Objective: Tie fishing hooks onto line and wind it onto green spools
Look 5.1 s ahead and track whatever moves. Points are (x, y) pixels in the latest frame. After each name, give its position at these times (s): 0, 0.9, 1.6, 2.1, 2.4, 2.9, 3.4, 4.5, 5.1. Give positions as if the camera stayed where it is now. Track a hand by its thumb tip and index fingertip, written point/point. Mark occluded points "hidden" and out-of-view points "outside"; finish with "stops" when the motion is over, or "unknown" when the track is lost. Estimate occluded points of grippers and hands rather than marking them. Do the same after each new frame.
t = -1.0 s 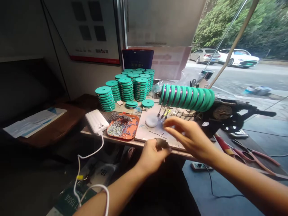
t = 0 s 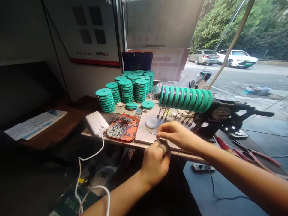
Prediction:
fishing line rig with sinker: (159, 138) (169, 143) (163, 139) (178, 152) (181, 153) (182, 154) (180, 152) (179, 151) (181, 153)
left hand: (169, 151)/(172, 153) (168, 150)/(172, 151) (165, 151)/(171, 146) (175, 155)/(174, 153) (179, 158)/(177, 155) (184, 159)/(182, 158) (176, 154)/(176, 157) (180, 154)/(179, 158) (183, 156)/(178, 156)
right hand: (160, 136)/(162, 140) (175, 142)/(175, 150) (166, 138)/(167, 143) (186, 152)/(181, 152) (183, 167)/(176, 165) (181, 161)/(180, 164) (190, 159)/(186, 161) (179, 153)/(177, 155) (187, 164)/(182, 160)

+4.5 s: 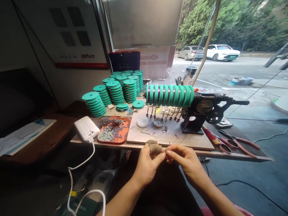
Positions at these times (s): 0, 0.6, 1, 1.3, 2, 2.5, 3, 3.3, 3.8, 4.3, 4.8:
fishing line rig with sinker: (166, 149) (169, 150) (171, 153) (171, 152) (168, 147) (167, 151) (167, 149) (166, 150) (169, 150) (169, 151) (169, 147)
left hand: (167, 151)/(167, 156) (170, 153)/(166, 154) (172, 157)/(169, 157) (174, 156)/(168, 156) (173, 155)/(168, 156) (172, 155)/(166, 155) (164, 164)/(169, 156) (163, 165)/(167, 157) (172, 156)/(170, 156) (171, 156)/(168, 155) (174, 151)/(171, 157)
right hand: (166, 151)/(166, 153) (174, 160)/(169, 157) (179, 152)/(175, 152) (179, 154)/(171, 154) (173, 157)/(168, 157) (169, 154)/(167, 153) (167, 150)/(167, 155) (166, 152)/(165, 156) (169, 158)/(166, 160) (178, 146)/(178, 153) (170, 156)/(168, 154)

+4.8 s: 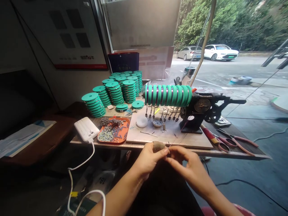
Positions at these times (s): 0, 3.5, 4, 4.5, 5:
fishing line rig with sinker: (168, 146) (157, 146) (146, 140) (154, 144) (155, 145)
left hand: (172, 150)/(169, 156) (150, 147)/(149, 145) (147, 142)/(146, 139) (145, 138)/(145, 139) (147, 142)/(148, 142)
right hand: (168, 155)/(166, 153) (170, 151)/(167, 151) (147, 141)/(145, 134) (162, 143)/(159, 144) (163, 144)/(161, 145)

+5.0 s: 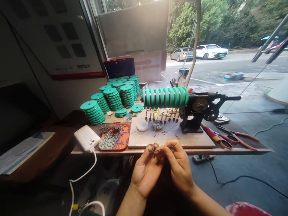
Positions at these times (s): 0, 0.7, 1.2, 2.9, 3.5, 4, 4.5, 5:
fishing line rig with sinker: (158, 149) (153, 151) (149, 142) (151, 145) hidden hidden (150, 142) (151, 141)
red and yellow lighter: (211, 133) (211, 133) (211, 133) (211, 133) (204, 125) (181, 129) (150, 135) (163, 135)
left hand: (150, 146)/(151, 147) (147, 159)/(149, 162) (137, 155)/(149, 163) (158, 175)/(155, 173) unknown
right hand: (166, 147)/(165, 148) (157, 148)/(164, 155) (224, 139)/(222, 132) (220, 149)/(221, 146) (218, 132)/(211, 128) (164, 150)/(159, 150) (148, 129)/(157, 140) (164, 136)/(165, 131)

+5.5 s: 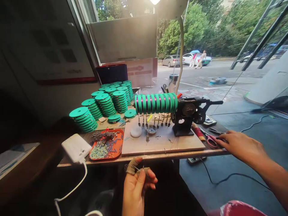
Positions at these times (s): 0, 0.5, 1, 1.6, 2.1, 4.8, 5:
fishing line rig with sinker: (144, 161) (147, 158) (146, 164) (146, 164) (145, 161) (149, 140) (149, 140)
pink-handled scissors: (210, 139) (201, 169) (163, 174) (163, 174) (165, 173) (211, 135) (211, 135)
smartphone: (209, 121) (209, 121) (209, 121) (209, 121) (209, 121) (203, 164) (187, 169)
left hand: (146, 168)/(142, 161) (145, 170)/(146, 170) (145, 173)/(145, 172) (145, 173)/(145, 173) (143, 172)/(145, 174) (178, 179)/(179, 175) (176, 167)/(182, 167)
right hand: (213, 136)/(214, 141) (210, 179)/(204, 168) (177, 180)/(172, 173) (174, 179)/(171, 176) (173, 180)/(176, 178) (208, 151)/(192, 154) (195, 157)/(183, 159)

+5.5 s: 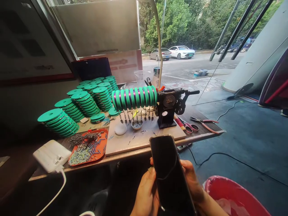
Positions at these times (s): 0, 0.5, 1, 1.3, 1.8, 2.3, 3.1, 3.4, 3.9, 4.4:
smartphone: (170, 175) (165, 172) (162, 170) (162, 171) (163, 170) (163, 171) (163, 171) (164, 171) (166, 170) (168, 172)
left hand: (159, 168)/(165, 170) (154, 168)/(158, 163) (150, 165)/(156, 160) (150, 166)/(156, 163) (150, 166)/(156, 161) (150, 166)/(155, 162) (151, 167)/(154, 162) (153, 168)/(156, 163) (166, 188)/(161, 162) (159, 174)/(161, 164)
right hand: (176, 157)/(156, 159) (168, 188)/(160, 161) (170, 186)/(159, 169) (168, 198)/(158, 173) (165, 196)/(158, 172) (165, 197)/(158, 172) (166, 200)/(159, 171) (170, 179)/(160, 169) (172, 176)/(161, 169) (177, 164)/(166, 155)

